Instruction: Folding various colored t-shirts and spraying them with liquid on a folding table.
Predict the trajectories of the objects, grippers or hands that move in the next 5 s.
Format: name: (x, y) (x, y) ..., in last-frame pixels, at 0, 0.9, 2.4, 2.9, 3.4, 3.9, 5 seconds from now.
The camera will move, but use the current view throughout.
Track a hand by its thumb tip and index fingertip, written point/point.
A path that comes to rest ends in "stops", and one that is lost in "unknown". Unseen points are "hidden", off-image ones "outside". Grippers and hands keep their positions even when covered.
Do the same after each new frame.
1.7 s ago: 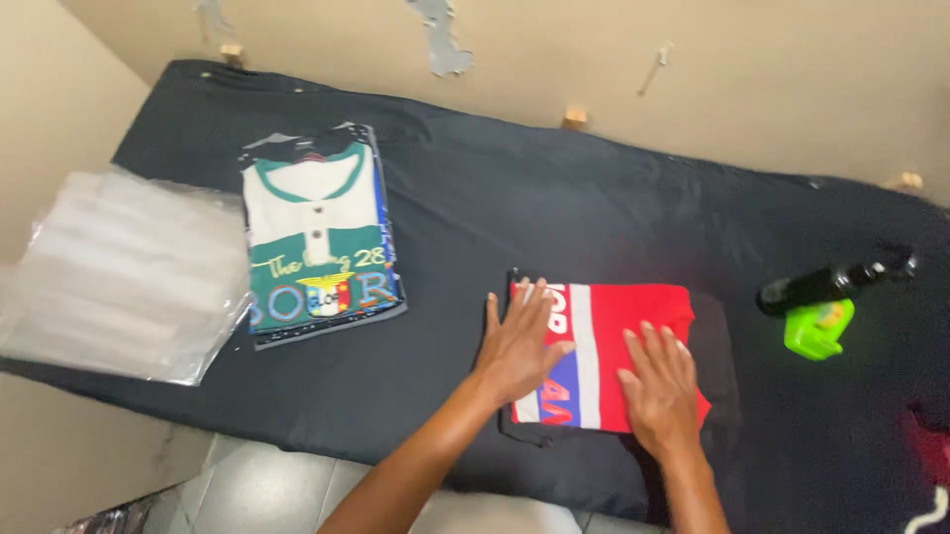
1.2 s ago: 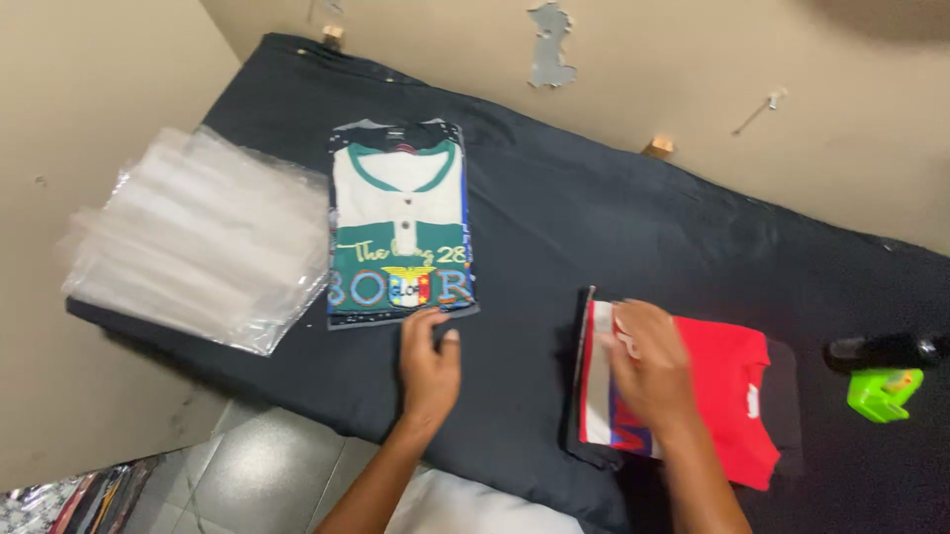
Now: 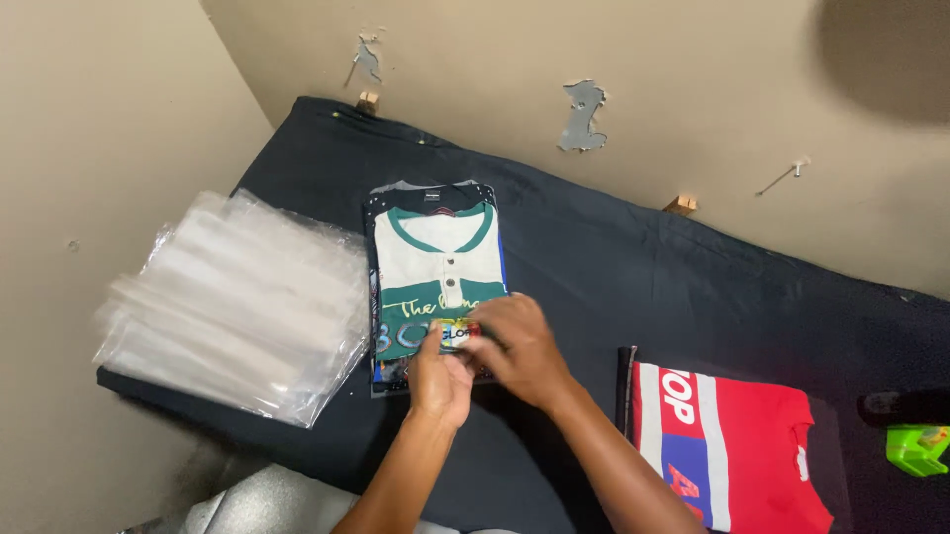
green and white buttoned t-shirt: (441, 285) (552, 317) (749, 482) stops
black spray bottle: (908, 406) (908, 406) (908, 406) (908, 406) (908, 406) (917, 419) (786, 497)
left hand: (436, 325)/(450, 316) (468, 372)/(477, 352) (680, 467)/(651, 398) (750, 462)/(750, 414) (771, 475)/(750, 425) (678, 406)/(671, 372) (673, 386)/(653, 381)
right hand: (475, 335)/(475, 316) (635, 327)/(602, 300) (821, 495)/(827, 440) (873, 481)/(868, 445) (819, 478)/(830, 445) outside (816, 446)/(774, 425)

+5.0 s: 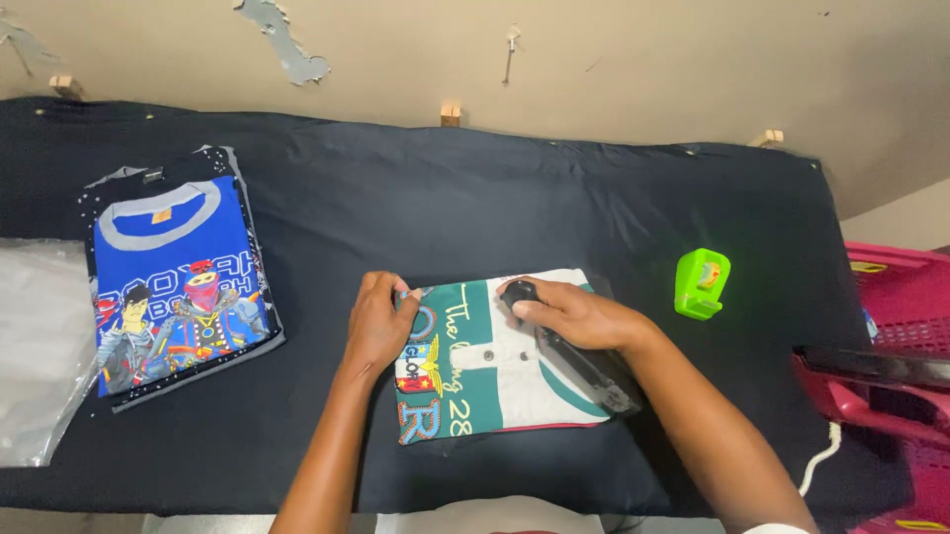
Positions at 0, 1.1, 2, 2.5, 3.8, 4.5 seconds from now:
black spray bottle: (576, 353) (642, 438) (517, 491) (554, 492) (627, 350) (646, 427)
left hand: (416, 291)/(402, 292) (531, 337)/(530, 301) (432, 378)/(436, 338) (420, 404)/(416, 356) (554, 328)/(538, 283) (566, 311)/(567, 275)
right hand: (518, 305)/(500, 297) (596, 394)/(579, 365) (463, 479)/(462, 417) (506, 457)/(500, 400) (588, 296)/(586, 266) (606, 381)/(591, 347)

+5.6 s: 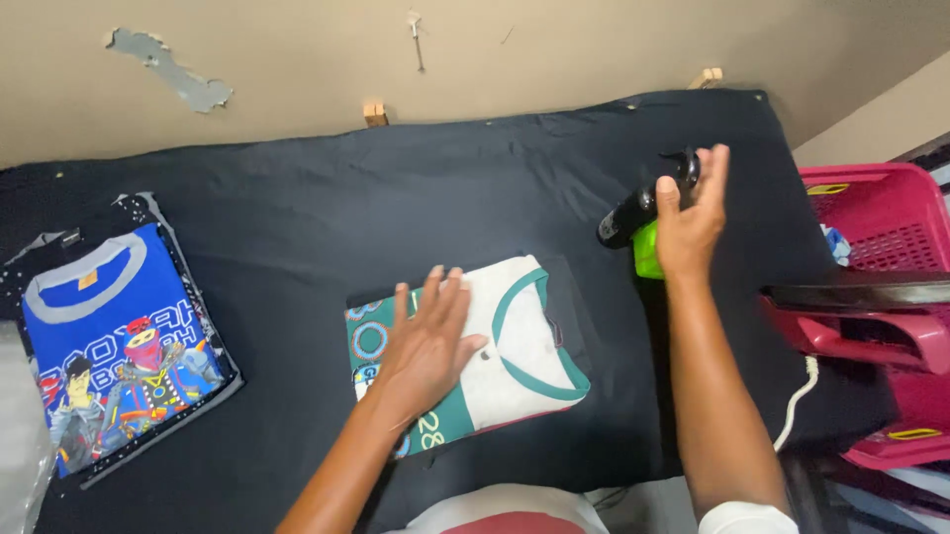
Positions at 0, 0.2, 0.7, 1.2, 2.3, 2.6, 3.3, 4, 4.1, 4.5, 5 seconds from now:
blue cartoon print t-shirt: (119, 344) (119, 344) (119, 344) (119, 344) (119, 344) (119, 344) (96, 331) (98, 352) (149, 357) (423, 350) (487, 370)
left hand: (483, 337)/(462, 285) (443, 359)/(414, 308) (451, 363)/(412, 321) (364, 312)/(357, 296) (190, 426)/(182, 418) (206, 429)/(193, 415) (111, 395)/(149, 364) (17, 399)/(29, 373) (42, 424)/(50, 376) (307, 389)/(298, 334) (401, 374)/(338, 327)
right hand: (669, 181)/(723, 148) (656, 229)/(730, 198) (474, 335)/(480, 288) (458, 345)/(460, 292) (215, 411)/(193, 378) (165, 433)/(135, 407) (138, 390)/(119, 368) (186, 332)/(139, 353) (225, 318)/(179, 331) (528, 298)/(481, 277) (601, 325)/(562, 293)

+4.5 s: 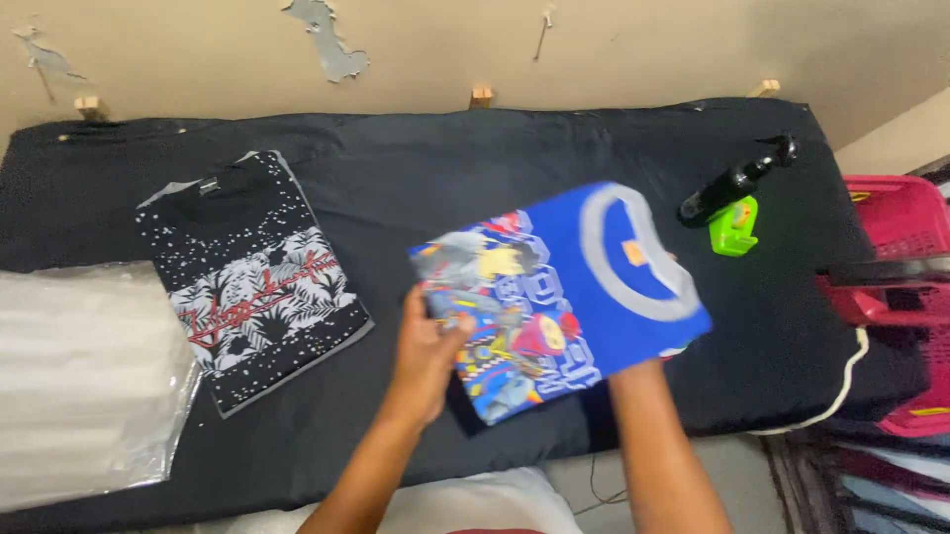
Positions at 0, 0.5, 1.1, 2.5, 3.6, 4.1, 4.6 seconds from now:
blue cartoon print t-shirt: (557, 300) (602, 325) (579, 317) stops
black spray bottle: (730, 185) (730, 185) (730, 185) (737, 201) (651, 341) (696, 342) (709, 424)
left hand: (472, 320)/(448, 277) (523, 326)/(462, 282) (510, 333)/(489, 303) (583, 306)/(542, 266) (484, 261)/(473, 265) (612, 314)/(607, 276) (616, 318)/(611, 271)
right hand: (642, 263)/(591, 246) (709, 288)/(659, 266) (682, 298)/(698, 249) (743, 180)/(764, 164) (615, 276)/(607, 300) (678, 270)/(665, 292) (680, 364)/(660, 341)

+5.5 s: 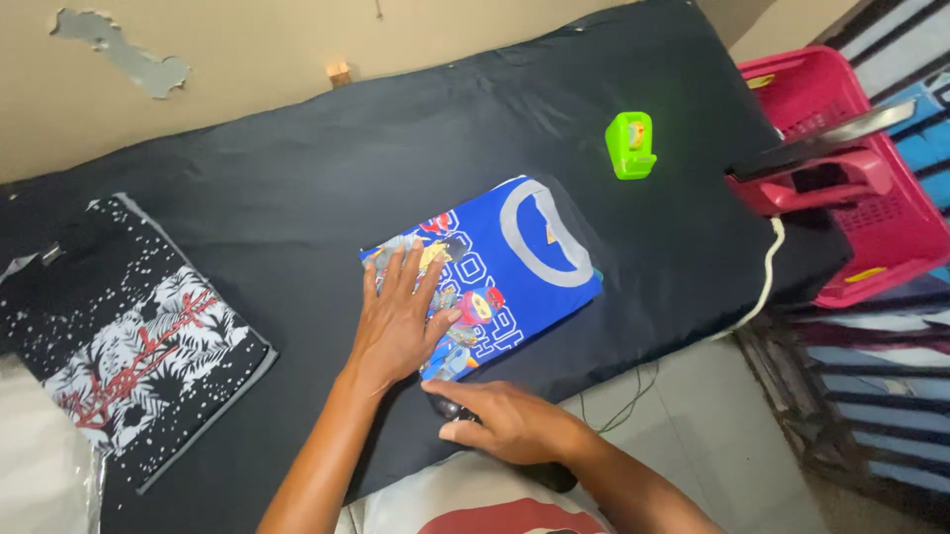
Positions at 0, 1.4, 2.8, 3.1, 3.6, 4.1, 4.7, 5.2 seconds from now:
blue cartoon print t-shirt: (482, 279) (482, 279) (482, 279) (482, 279) (469, 285) (438, 293) stops
black spray bottle: (508, 442) (633, 283) (622, 117) stops
left hand: (458, 312)/(436, 259) (576, 270)/(533, 211) (474, 248)/(449, 213) (373, 259)/(359, 248) (365, 253)/(356, 258) (460, 300)/(424, 271) (385, 351)/(339, 323) (218, 412)/(200, 387)
right hand: (448, 431)/(428, 379) (594, 234)/(566, 221) (630, 114)/(705, 56) (556, 182)/(553, 167) (517, 176)/(514, 150) (470, 276)/(454, 238) (479, 251)/(470, 222) (231, 406)/(202, 386)

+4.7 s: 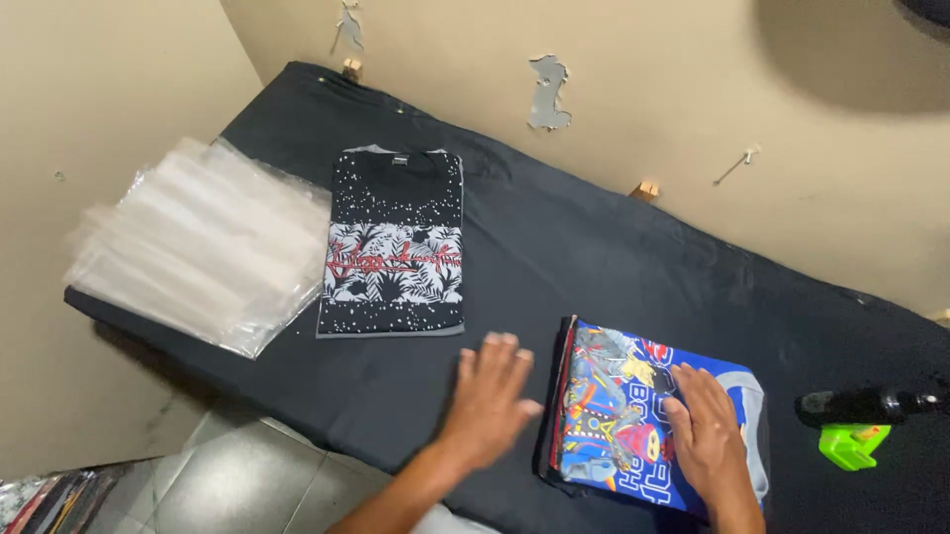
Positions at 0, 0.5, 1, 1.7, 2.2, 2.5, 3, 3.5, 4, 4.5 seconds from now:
black speckled leaf print t-shirt: (395, 243) (395, 243) (404, 235) (409, 248) (403, 249) (396, 247) (397, 232) (559, 311) (695, 465) (690, 474)
left hand: (534, 406)/(523, 355) (386, 333)/(393, 306) (373, 313)/(379, 309) (382, 303)/(418, 296) (381, 299)/(402, 289) (356, 269)/(379, 258) (324, 313)/(332, 279) (467, 334)/(479, 289) (621, 421)/(625, 383) (617, 435)/(592, 360)
right hand: (671, 403)/(678, 375) (415, 342)/(413, 312) (404, 320)/(400, 309) (398, 313)/(396, 300) (433, 293)/(438, 283) (447, 273)/(422, 271) (505, 270)/(476, 263) (639, 446)/(607, 419) (770, 497)/(713, 453) (852, 523)/(779, 463)

